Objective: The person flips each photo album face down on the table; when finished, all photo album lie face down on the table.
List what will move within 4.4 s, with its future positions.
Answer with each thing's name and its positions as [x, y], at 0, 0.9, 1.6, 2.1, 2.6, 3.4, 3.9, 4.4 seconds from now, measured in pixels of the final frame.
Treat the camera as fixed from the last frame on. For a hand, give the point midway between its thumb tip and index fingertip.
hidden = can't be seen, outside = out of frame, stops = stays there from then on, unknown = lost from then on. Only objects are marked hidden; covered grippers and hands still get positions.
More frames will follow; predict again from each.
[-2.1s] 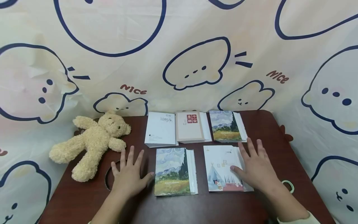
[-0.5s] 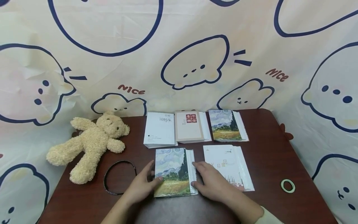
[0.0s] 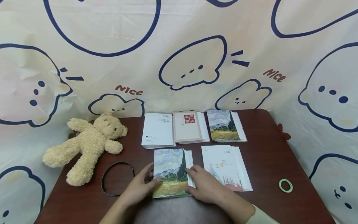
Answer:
photo album with wheat field painting and green spine: [172, 173] [170, 172] [169, 171] [169, 171] [171, 169] [176, 168] [183, 166] [190, 167]
left hand: [154, 169] [152, 171] [152, 168] [154, 167] [158, 167] [166, 165] [174, 165] [181, 168]
right hand: [181, 178] [179, 179] [174, 179] [173, 178] [172, 176] [176, 164] [183, 158] [192, 156]

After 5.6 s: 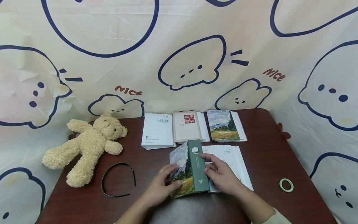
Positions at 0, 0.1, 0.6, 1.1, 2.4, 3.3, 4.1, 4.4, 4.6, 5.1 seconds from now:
photo album with wheat field painting and green spine: [189, 169] [189, 169] [185, 171] [178, 173] [171, 174] stops
left hand: [177, 173] [176, 174] [171, 175] [165, 175] [160, 172] [176, 169] [190, 169] [195, 170] [198, 171] [201, 171]
right hand: [198, 161] [197, 162] [192, 166] [187, 167] [184, 171] [194, 168] [210, 168] [217, 166] [222, 165] [231, 165]

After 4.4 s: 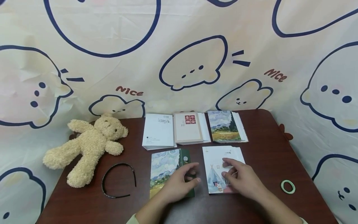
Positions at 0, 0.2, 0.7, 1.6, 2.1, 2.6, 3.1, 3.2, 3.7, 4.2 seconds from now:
white photo album with tent illustration and blue spine: [226, 169] [226, 169] [226, 169] [226, 169] [225, 169] [224, 168] [222, 167] [221, 167] [219, 166] [216, 166]
left hand: [196, 171] [199, 172] [202, 172] [207, 175] [205, 172] [203, 170] [203, 170] [203, 170] stops
right hand: [218, 167] [223, 166] [232, 166] [233, 168] [231, 169] [230, 168] [228, 167] [228, 167] [224, 167] [220, 167]

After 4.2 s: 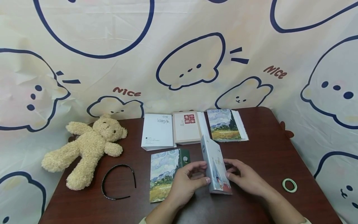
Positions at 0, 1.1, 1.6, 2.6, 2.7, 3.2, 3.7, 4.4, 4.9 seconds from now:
white photo album with tent illustration and blue spine: [216, 166] [213, 164] [219, 164] [226, 163] [227, 163] [231, 164] [232, 165] [227, 167] [225, 168]
left hand: [205, 172] [204, 167] [209, 169] [216, 177] [216, 178] [218, 182] [217, 182] [214, 183] [211, 180]
right hand: [220, 167] [212, 168] [217, 164] [231, 155] [232, 155] [237, 155] [240, 155] [238, 158] [237, 162]

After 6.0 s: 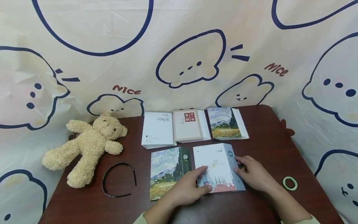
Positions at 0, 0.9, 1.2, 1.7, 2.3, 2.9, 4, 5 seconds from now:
left hand: [206, 176] [212, 165] [214, 158] [213, 144] [210, 135] [211, 133] [212, 132] [212, 127]
right hand: [231, 164] [230, 162] [229, 157] [230, 143] [232, 133] [232, 128] [231, 128] [229, 127]

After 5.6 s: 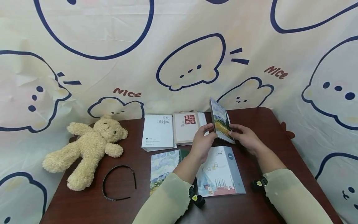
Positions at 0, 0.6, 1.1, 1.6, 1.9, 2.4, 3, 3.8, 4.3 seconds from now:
photo album with wheat field painting and green spine: [222, 121] [219, 119] [220, 117] [225, 116] [227, 116] [229, 116] [234, 116] [232, 119] [229, 121]
left hand: [211, 129] [213, 128] [216, 128] [220, 128] [223, 131] [227, 134] [231, 136] [229, 136] [227, 136]
right hand: [226, 129] [223, 129] [223, 127] [228, 124] [231, 121] [235, 119] [243, 120] [247, 123] [247, 127]

